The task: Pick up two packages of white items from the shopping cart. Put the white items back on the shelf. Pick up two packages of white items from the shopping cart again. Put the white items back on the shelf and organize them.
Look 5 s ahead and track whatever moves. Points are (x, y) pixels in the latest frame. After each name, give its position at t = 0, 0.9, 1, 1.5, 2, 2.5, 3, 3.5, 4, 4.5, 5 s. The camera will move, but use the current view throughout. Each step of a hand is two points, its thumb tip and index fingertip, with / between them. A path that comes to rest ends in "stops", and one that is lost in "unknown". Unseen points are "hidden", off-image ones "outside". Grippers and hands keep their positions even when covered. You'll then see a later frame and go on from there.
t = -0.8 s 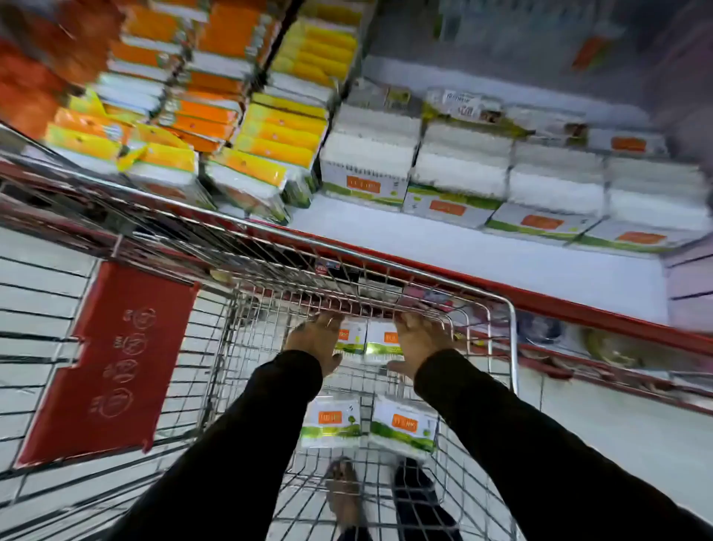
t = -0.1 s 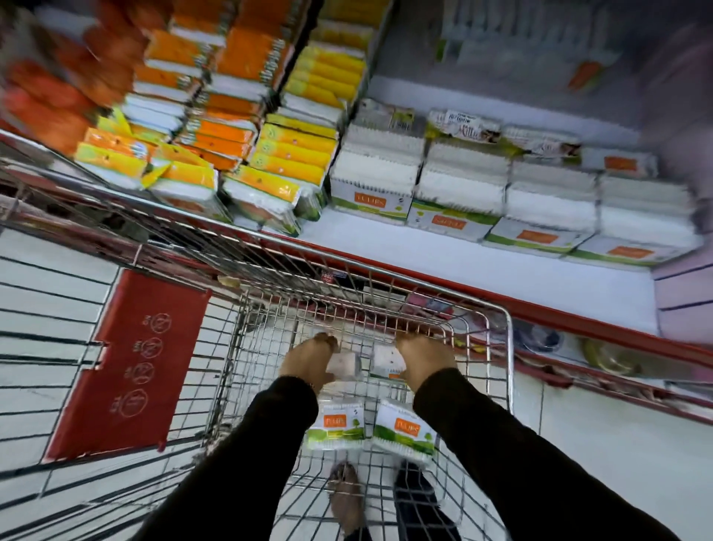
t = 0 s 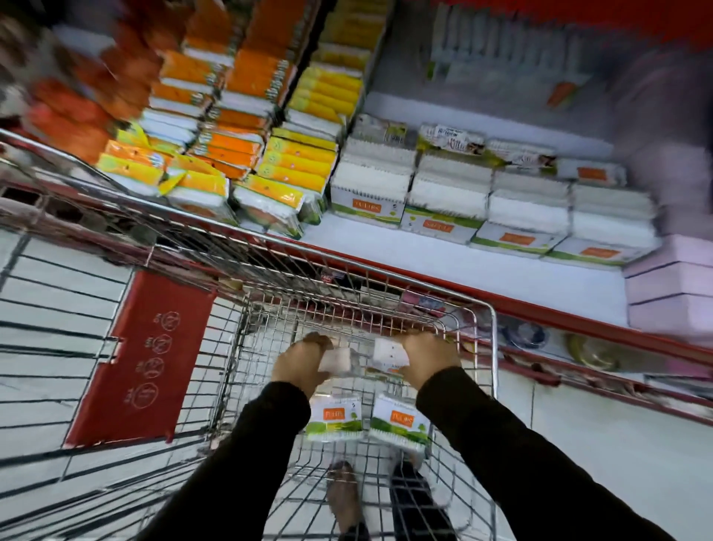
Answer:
white pack with green and orange label: (334, 359) (375, 236) (376, 235) (357, 230) stops
white pack with green and orange label: (391, 354) (426, 245) (423, 244) (436, 249) stops
white pack with green and orange label: (334, 417) (334, 417) (334, 417) (334, 417) (343, 418) (338, 405) (426, 355) (587, 274) (566, 268) (553, 268) (537, 250)
white pack with green and orange label: (400, 422) (400, 422) (400, 422) (400, 422) (389, 420) (397, 405) (519, 373) (649, 288) (619, 282) (618, 282) (617, 265)
left hand: (330, 371)/(327, 345) (358, 233)/(377, 201) (362, 237)/(379, 202) (359, 328)/(362, 303) (339, 432)/(328, 389) (325, 420)/(328, 386) (398, 371)/(406, 322) (540, 265)/(564, 240) (541, 259)/(560, 227) (537, 263)/(518, 286) (516, 227)/(494, 253)
right hand: (407, 363)/(400, 346) (461, 252)/(440, 226) (460, 249)/(439, 228) (402, 343)/(408, 335) (402, 418)/(403, 389) (411, 420)/(410, 399) (560, 395)/(528, 343) (694, 287)/(663, 257) (629, 293)/(635, 240) (689, 285)/(618, 294) (674, 268)/(617, 277)

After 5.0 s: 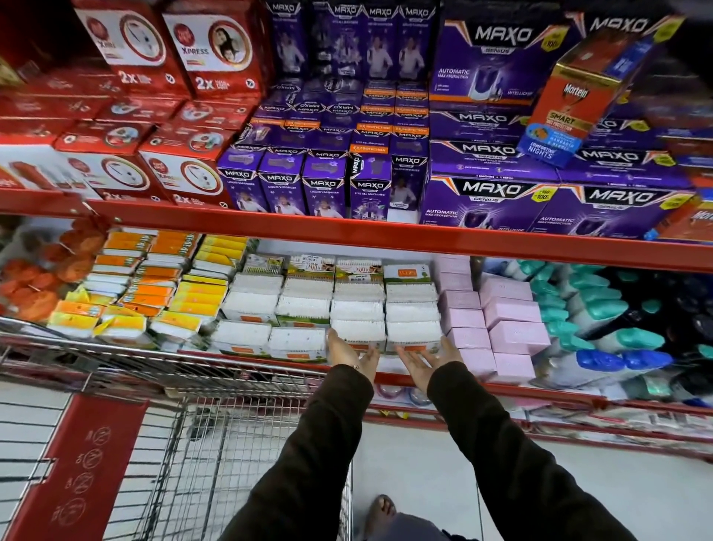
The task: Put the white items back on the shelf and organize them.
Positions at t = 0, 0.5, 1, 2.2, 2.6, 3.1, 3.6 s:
white pack with green and orange label: (241, 337) (241, 337) (241, 337) (248, 328) (253, 328) (244, 327) (244, 327)
white pack with green and orange label: (297, 342) (297, 342) (303, 335) (302, 329) (302, 329) (302, 329) hidden
left hand: (334, 323)/(340, 339) (298, 347)/(309, 363) (268, 327)/(286, 342) (206, 320)/(230, 333) (223, 317)/(231, 328) (275, 309)/(274, 283) (309, 308)/(302, 282)
right hand: (436, 334)/(418, 343) (399, 343)/(376, 360) (384, 329)/(363, 346) (340, 322)/(318, 343) (321, 319)/(306, 342) (299, 308)/(312, 283) (340, 300)/(360, 274)

